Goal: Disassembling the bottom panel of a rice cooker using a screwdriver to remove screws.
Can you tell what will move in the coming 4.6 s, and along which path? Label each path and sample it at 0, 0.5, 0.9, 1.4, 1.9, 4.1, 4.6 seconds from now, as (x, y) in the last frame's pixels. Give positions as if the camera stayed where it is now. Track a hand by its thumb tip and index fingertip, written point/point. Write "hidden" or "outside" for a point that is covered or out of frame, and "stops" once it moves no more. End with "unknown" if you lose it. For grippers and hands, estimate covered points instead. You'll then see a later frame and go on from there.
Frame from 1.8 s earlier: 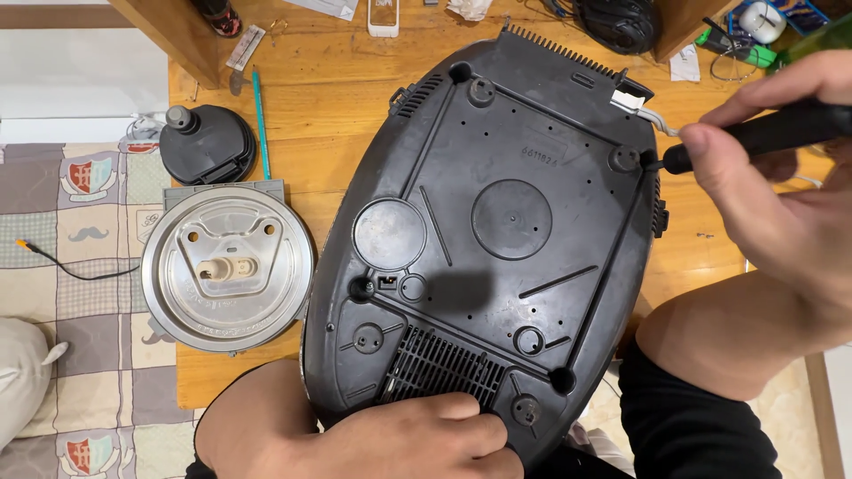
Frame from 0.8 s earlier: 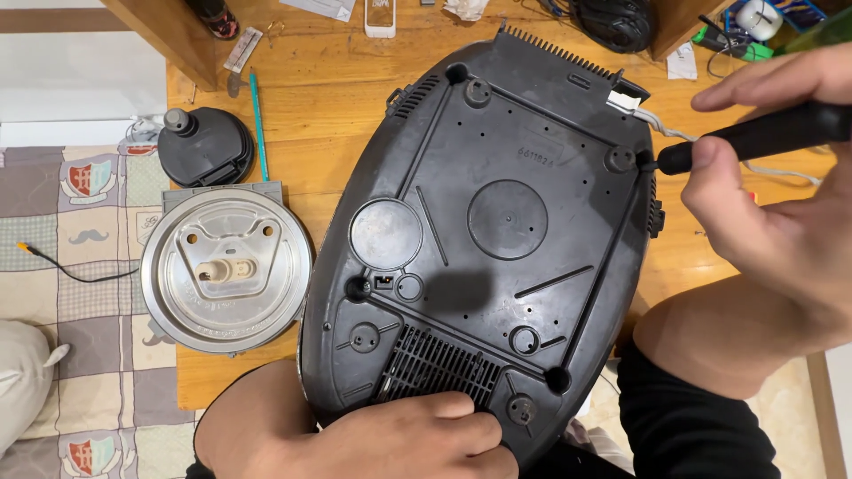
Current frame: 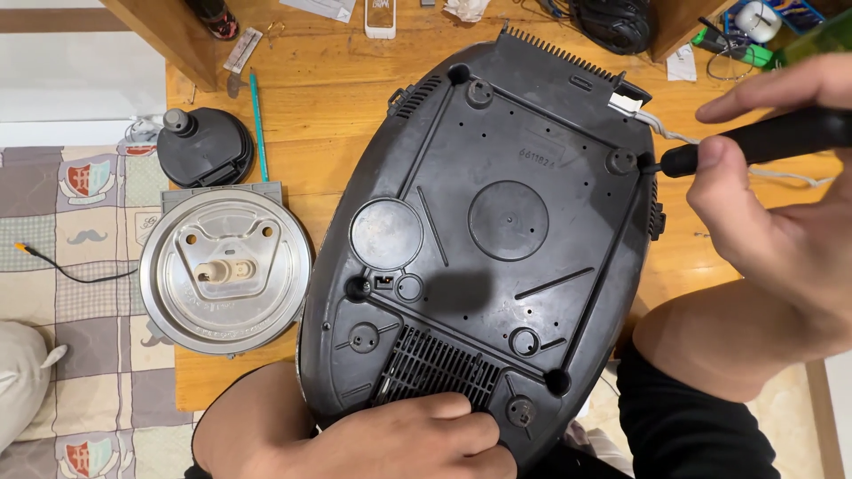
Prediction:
left hand: (448, 455)/(465, 460) (455, 456)/(470, 459) (462, 465)/(471, 468) (444, 451)/(470, 457) (456, 461)/(470, 465) (445, 453)/(465, 464) (453, 453)/(473, 459)
right hand: (716, 146)/(737, 102) (728, 154)/(746, 101) (730, 155)/(746, 107) (700, 158)/(746, 113) (694, 148)/(743, 108) (698, 159)/(759, 100) (698, 140)/(756, 106)

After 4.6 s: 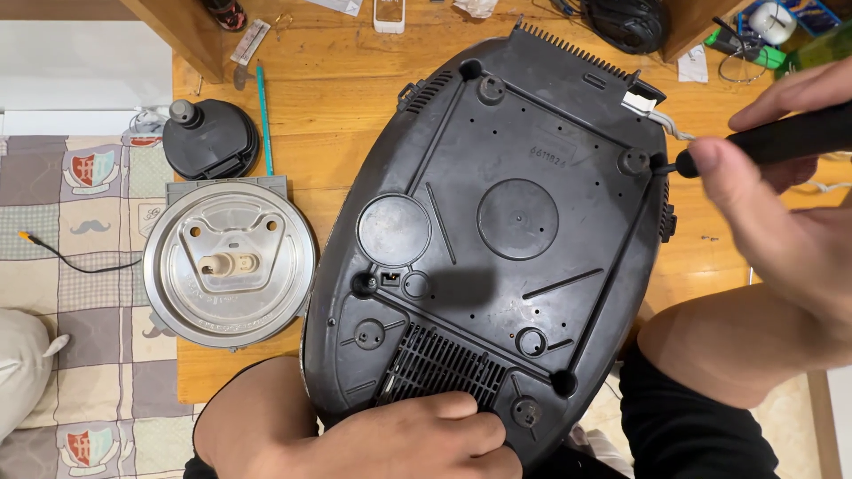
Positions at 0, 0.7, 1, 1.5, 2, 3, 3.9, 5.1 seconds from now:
left hand: (456, 453)/(476, 459) (467, 467)/(480, 469) (465, 461)/(481, 467) (451, 461)/(468, 467) (418, 454)/(448, 454) (394, 452)/(423, 447) (442, 441)/(470, 453) (450, 455)/(469, 464)
right hand: (706, 139)/(766, 105) (733, 163)/(769, 92) (712, 145)/(763, 102) (727, 157)/(768, 107) (709, 154)/(765, 98) (728, 161)/(764, 99) (726, 169)/(771, 106) (743, 152)/(789, 117)

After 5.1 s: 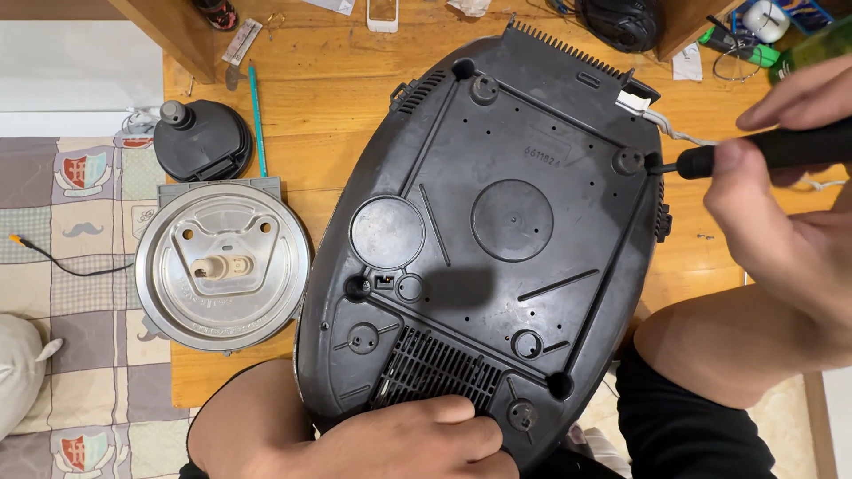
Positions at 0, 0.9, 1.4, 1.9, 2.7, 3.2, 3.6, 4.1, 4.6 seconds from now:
black-handled screwdriver: (762, 150) (765, 155) (738, 268) (711, 384) (664, 418) (667, 422) (660, 419) (648, 411) (651, 411)
left hand: (448, 453)/(467, 462) (446, 453)/(472, 458) (476, 457)/(480, 462) (525, 462)/(510, 477) (524, 472)/(543, 450) (524, 474)/(538, 452) (524, 470)/(540, 451) (527, 467)/(551, 444) (521, 469)/(539, 440)
right hand: (744, 150)/(790, 115) (745, 163)/(813, 108) unknown

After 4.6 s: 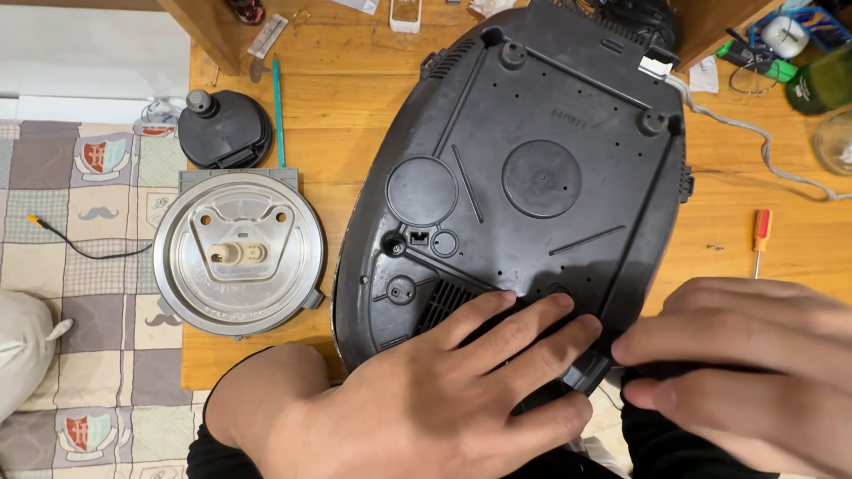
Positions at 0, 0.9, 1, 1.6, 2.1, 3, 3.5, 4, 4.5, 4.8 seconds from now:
black-handled screwdriver: (672, 371) (621, 354) (617, 355) (693, 375) (692, 389) (656, 379) (654, 376) (681, 401) (678, 406) (664, 398)
left hand: (546, 422)/(565, 390) (550, 425)/(569, 393) (551, 418)/(565, 395) (548, 422)/(562, 395) (551, 425)/(564, 397) (545, 423)/(568, 396) (547, 421)/(569, 392) (543, 422)/(567, 395) (555, 407)/(569, 384) (554, 423)/(576, 394)
right hand: (636, 405)/(642, 404) (619, 426)/(652, 388) (631, 416)/(642, 404) (644, 414)/(674, 408) (679, 418)/(697, 425) (613, 414)/(649, 400) (615, 408)/(642, 398) (639, 406)/(668, 387) (642, 427)/(703, 395) (651, 448)/(666, 440)

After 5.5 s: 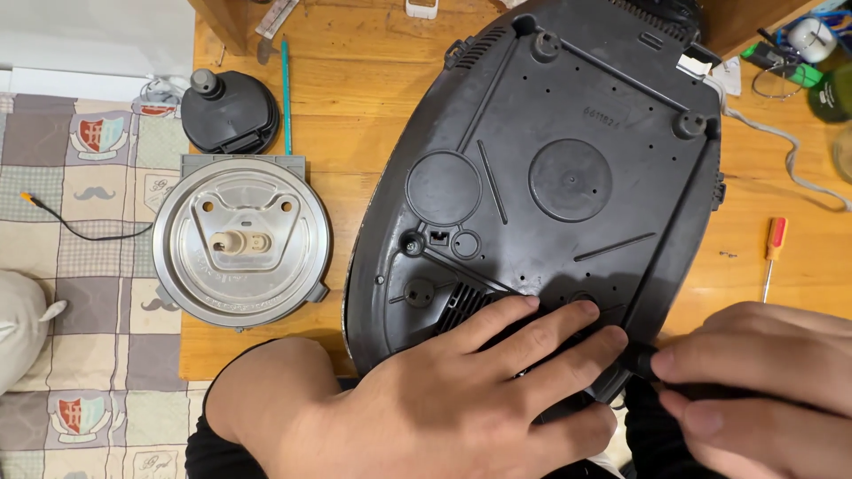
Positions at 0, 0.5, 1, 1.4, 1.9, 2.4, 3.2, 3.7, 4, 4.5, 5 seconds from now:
black-handled screwdriver: (692, 389) (685, 393) (683, 404) (687, 396) (683, 395) (674, 387) (714, 411) (706, 410) (692, 401) (695, 393) (702, 399)
left hand: (568, 431)/(587, 407) (555, 437)/(588, 403) (552, 441)/(589, 408) (551, 451)/(591, 409) (545, 458)/(591, 411) (534, 449)/(576, 411) (544, 455)/(595, 411) (540, 454)/(579, 411) (543, 455)/(587, 412) (539, 461)/(589, 411) (544, 454)/(592, 409)
right hand: (664, 404)/(699, 413) (650, 411)/(687, 422) (637, 409)/(666, 427) (650, 408)/(685, 417) (641, 415)/(671, 420) (623, 421)/(672, 407) (637, 447)/(640, 424) (626, 459)/(652, 433) (649, 418)/(679, 428) (658, 412)/(708, 425) (638, 398)/(722, 429)

